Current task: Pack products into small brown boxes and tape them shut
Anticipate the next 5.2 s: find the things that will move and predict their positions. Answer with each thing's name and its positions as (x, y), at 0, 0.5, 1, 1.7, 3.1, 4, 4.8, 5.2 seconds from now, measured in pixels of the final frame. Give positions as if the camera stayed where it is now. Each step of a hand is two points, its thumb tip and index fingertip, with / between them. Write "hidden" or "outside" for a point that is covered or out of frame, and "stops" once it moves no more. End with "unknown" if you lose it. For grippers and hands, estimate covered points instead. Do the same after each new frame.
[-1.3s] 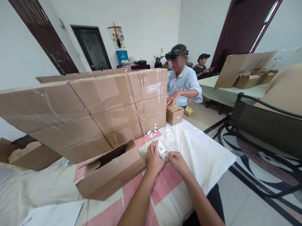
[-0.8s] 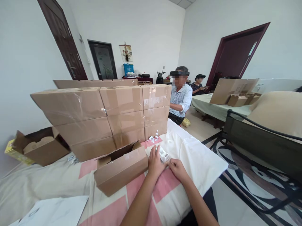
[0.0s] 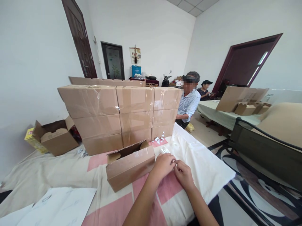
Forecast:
small brown cardboard box: (131, 166) (131, 166) (132, 162) (138, 160) (136, 160) (135, 160) stops
strip of clear tape: (175, 162) hidden hidden hidden (143, 148) (147, 147) (151, 146) hidden
left hand: (173, 163)/(176, 164) (154, 146)/(155, 150) (127, 145)/(127, 151) (137, 147)/(137, 149) (141, 152)/(141, 151) (146, 151)/(147, 150) (151, 144)/(147, 152) (155, 150)/(149, 150)
right hand: (175, 165)/(178, 173) (175, 151)/(174, 155) (150, 153)/(143, 147) (159, 159)/(152, 146) (154, 152)/(150, 152) stops

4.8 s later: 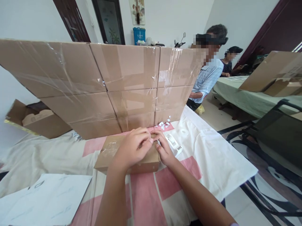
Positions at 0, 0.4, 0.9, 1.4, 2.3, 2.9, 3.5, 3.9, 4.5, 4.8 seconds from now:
small brown cardboard box: (129, 155) (128, 155) (129, 155) (130, 155) (130, 155) (132, 157) (137, 156) (136, 159) stops
strip of clear tape: (151, 139) hidden hidden hidden (149, 144) (149, 144) (142, 144) (146, 135) (156, 140) (157, 141)
left hand: (152, 138)/(146, 147) (158, 142)/(149, 142) (158, 143)/(150, 140) (143, 130)/(141, 142) (150, 144)/(148, 146) (149, 139)/(142, 137) (148, 132)/(130, 113) (150, 132)/(138, 118) (158, 136)/(154, 125) (158, 137)/(154, 126)
right hand: (156, 144)/(152, 143) (155, 144)/(152, 143) (155, 144)/(152, 143) (156, 145)/(152, 141) (156, 144)/(152, 140) (156, 145)/(152, 141) (157, 144)/(153, 141) (157, 150)/(154, 138) (157, 143)/(158, 138) (159, 142)/(159, 139)

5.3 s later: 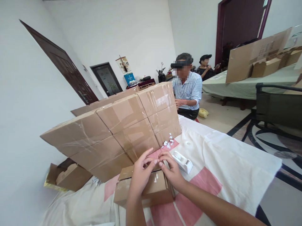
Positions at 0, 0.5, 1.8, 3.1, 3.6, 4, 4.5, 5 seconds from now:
strip of clear tape: (157, 163) (154, 158) (151, 164) (149, 161) hidden hidden hidden hidden
small white sticker: hidden hidden hidden hidden hidden hidden (171, 135) (168, 157)
left hand: (157, 158)/(153, 149) (152, 154)/(147, 147) (153, 164)/(150, 155) (150, 161)/(147, 153) (152, 167)/(148, 154) (151, 165)/(148, 154) (152, 164)/(151, 154) (148, 163)/(149, 157)
right hand: (160, 162)/(158, 162) (160, 163)/(157, 162) (162, 179)/(155, 162) (162, 176)/(156, 159) (162, 177)/(156, 160) (170, 141)/(168, 141) (169, 135)/(170, 136) (169, 158)/(171, 163)

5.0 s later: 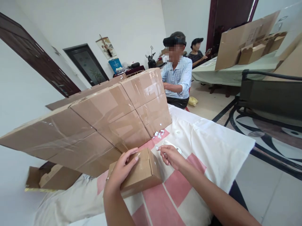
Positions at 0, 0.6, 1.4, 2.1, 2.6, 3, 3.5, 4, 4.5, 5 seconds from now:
small brown cardboard box: (136, 174) (130, 179) (126, 176) stops
small white sticker: (158, 148) (156, 159) (157, 158) (160, 154) (164, 157) (164, 156) (165, 158) (163, 155) stops
left hand: (137, 156)/(138, 150) (155, 161)/(156, 159) (154, 157)/(156, 163) (156, 156)/(161, 157) (165, 156)/(166, 149) (164, 156)/(167, 151) (164, 158)/(170, 162) (165, 156)/(169, 154) (163, 156)/(166, 153) (161, 154)/(164, 157)
right hand: (158, 149)/(160, 153) (156, 160)/(155, 163) (156, 156)/(157, 152) (160, 157)/(159, 153) (164, 156)/(161, 157) (164, 155)/(163, 157) (165, 158)/(163, 157) (164, 157)/(162, 154) (163, 155)/(164, 161) (164, 155)/(162, 160)

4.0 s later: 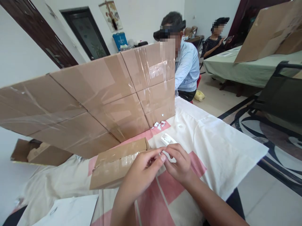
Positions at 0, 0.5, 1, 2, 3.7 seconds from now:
small brown cardboard box: (119, 164) (119, 164) (119, 164) (127, 164) (131, 169)
small white sticker: (164, 151) (164, 150) (164, 149) (159, 149) (153, 155)
left hand: (166, 154)/(170, 151) (164, 153)/(168, 148) (162, 150)/(164, 152) (138, 144)/(138, 141) (143, 144)/(140, 145)
right hand: (164, 153)/(162, 150) (163, 150)/(163, 158) (165, 151)/(161, 156) (158, 149)/(162, 154) (149, 152)/(156, 157)

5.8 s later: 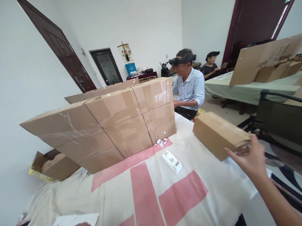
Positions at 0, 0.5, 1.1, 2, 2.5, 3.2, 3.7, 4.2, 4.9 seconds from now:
small brown cardboard box: (160, 137) (176, 113) (176, 113) (176, 113) (176, 113) (176, 113) (176, 113) (176, 113) hidden
small brown cardboard box: (57, 166) (57, 166) (54, 160) outside (120, 199) (128, 209) (133, 197) (127, 199) (132, 189)
yellow product carton: (39, 175) (39, 175) (27, 172) outside outside (136, 201) (139, 209) hidden hidden

